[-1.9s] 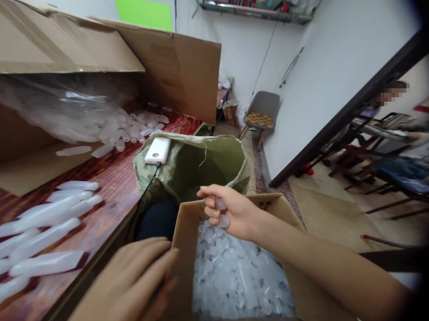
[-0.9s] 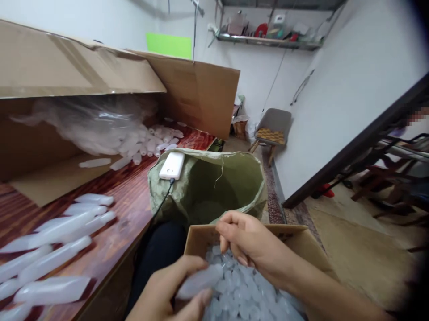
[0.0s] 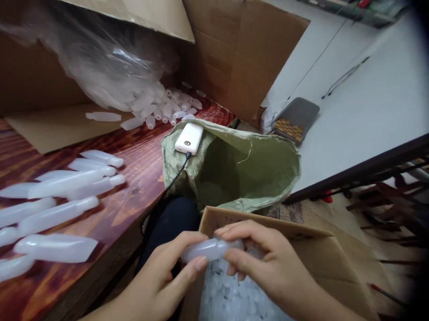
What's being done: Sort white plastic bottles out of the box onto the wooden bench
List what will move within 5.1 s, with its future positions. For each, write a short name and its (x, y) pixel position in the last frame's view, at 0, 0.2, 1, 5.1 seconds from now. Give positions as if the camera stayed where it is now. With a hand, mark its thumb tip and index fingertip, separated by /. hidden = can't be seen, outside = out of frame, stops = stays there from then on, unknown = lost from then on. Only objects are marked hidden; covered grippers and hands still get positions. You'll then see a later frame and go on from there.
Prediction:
white plastic bottle: (206, 251) (199, 254) (201, 281) hidden
left hand: (204, 260)/(212, 248) (203, 259)/(210, 257) (210, 245)/(193, 293) unknown
right hand: (220, 253)/(219, 241) (224, 266)/(211, 245) (239, 283)/(219, 276) (281, 216)/(272, 191)

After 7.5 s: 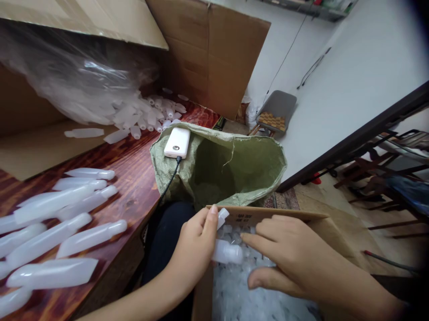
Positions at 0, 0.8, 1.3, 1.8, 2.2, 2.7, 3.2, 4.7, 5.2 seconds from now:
white plastic bottle: (225, 252) (228, 254) (227, 262) (228, 269) (230, 270) (227, 268) (223, 272) (209, 241) (168, 219)
white plastic bottle: (220, 218) (227, 223) (226, 227) (229, 233) (231, 234) (231, 233) (229, 239) (222, 213) (138, 186)
translucent bottle cap: (237, 255) (237, 256) (233, 263) (236, 271) (236, 273) (233, 272) (229, 277) (212, 242) (173, 218)
handful of translucent bottle caps: hidden hidden hidden hidden (254, 248) (254, 229) hidden (266, 238) (267, 220)
left hand: (220, 207)/(219, 231) (221, 217)/(219, 236) (224, 224)/(217, 242) (228, 228)/(219, 247) (228, 228)/(221, 249) (227, 226)/(218, 247) (228, 225)/(214, 248) (219, 209)/(204, 222) (137, 191)/(129, 197)
right hand: (248, 306)/(238, 253) (230, 222)/(240, 263) outside/(218, 294) (224, 276)/(227, 271) (233, 223)/(234, 240) (234, 231)/(229, 224) (235, 230)/(246, 248) (244, 205)/(246, 227) (245, 187)/(245, 204)

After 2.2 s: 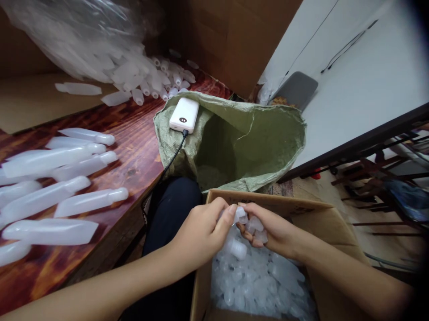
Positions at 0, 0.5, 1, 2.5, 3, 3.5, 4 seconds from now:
white plastic bottle: (233, 247) (231, 246) (227, 249) (217, 219) (173, 192) (139, 172) (125, 184)
white plastic bottle: (237, 214) (237, 213) (234, 219) (233, 192) (140, 155) (126, 158) (120, 161)
translucent bottle cap: (240, 251) (237, 250) (232, 253) (220, 219) (179, 192) (148, 171) (147, 181)
handful of translucent bottle caps: (256, 229) (262, 212) hidden (276, 222) (280, 204) (279, 207) (275, 208)
left hand: (235, 208)/(224, 227) (234, 206)/(222, 225) (235, 206)/(218, 226) (231, 187)/(212, 200) (139, 160)/(130, 166) (130, 175)/(141, 162) (135, 220)/(152, 178)
right hand: (237, 204)/(236, 220) (240, 212)/(235, 204) (243, 211)/(250, 229) (258, 186)/(253, 209) (260, 168)/(257, 186) (259, 171)/(255, 190) (255, 173)/(252, 192)

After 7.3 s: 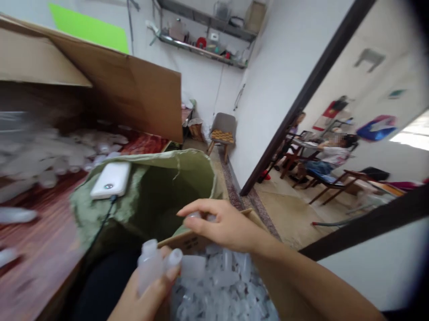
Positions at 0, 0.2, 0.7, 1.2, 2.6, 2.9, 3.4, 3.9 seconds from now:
white plastic bottle: (150, 267) (145, 266) (149, 272) (159, 274) hidden (150, 271) (150, 266) (171, 279)
white plastic bottle: (172, 262) (166, 258) (165, 268) (171, 270) (174, 274) (169, 272) (168, 264) (185, 281)
handful of translucent bottle caps: (201, 218) (189, 235) hidden hidden hidden (191, 256) (197, 235) (190, 230)
left hand: (177, 256)/(169, 282) (173, 257)/(170, 276) (175, 267)/(178, 280) (178, 277)/(167, 298) unknown
right hand: (185, 222)/(178, 219) (183, 241)/(170, 232) (177, 277)/(166, 267) (173, 278)/(173, 261) (174, 263)/(191, 276) (179, 276)/(178, 276) (187, 253)/(187, 243) (183, 239)/(179, 233)

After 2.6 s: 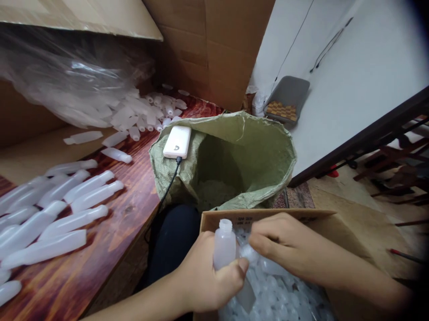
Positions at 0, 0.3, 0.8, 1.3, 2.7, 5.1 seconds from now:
white plastic bottle: hidden (219, 240) (218, 235) (235, 254) (251, 292) (264, 262)
white plastic bottle: (242, 253) (238, 250) (237, 242) (251, 265) hidden (253, 232)
handful of translucent bottle caps: hidden (264, 245) (269, 224) (262, 216) hidden hidden
right hand: (245, 244)/(258, 263) (251, 261)/(247, 259) (255, 238)/(253, 226) (254, 223)/(245, 213) (257, 288)/(286, 282) (244, 214)/(259, 219)

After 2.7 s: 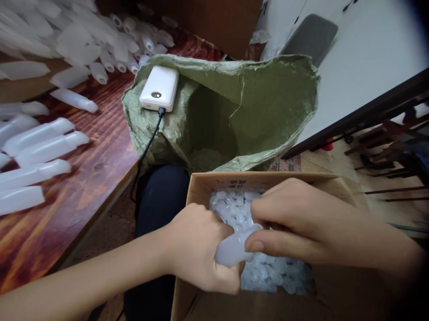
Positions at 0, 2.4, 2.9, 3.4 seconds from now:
white plastic bottle: (236, 247) (254, 221) (89, 190) (89, 185)
white plastic bottle: hidden (245, 191) (80, 156) (74, 173)
left hand: (233, 269)/(216, 256) (252, 235)/(242, 222) (239, 245)/(246, 222) (235, 234)/(242, 215)
right hand: (243, 246)/(275, 239) (237, 169)/(254, 176) (55, 127)/(108, 148) (53, 137)/(73, 132)

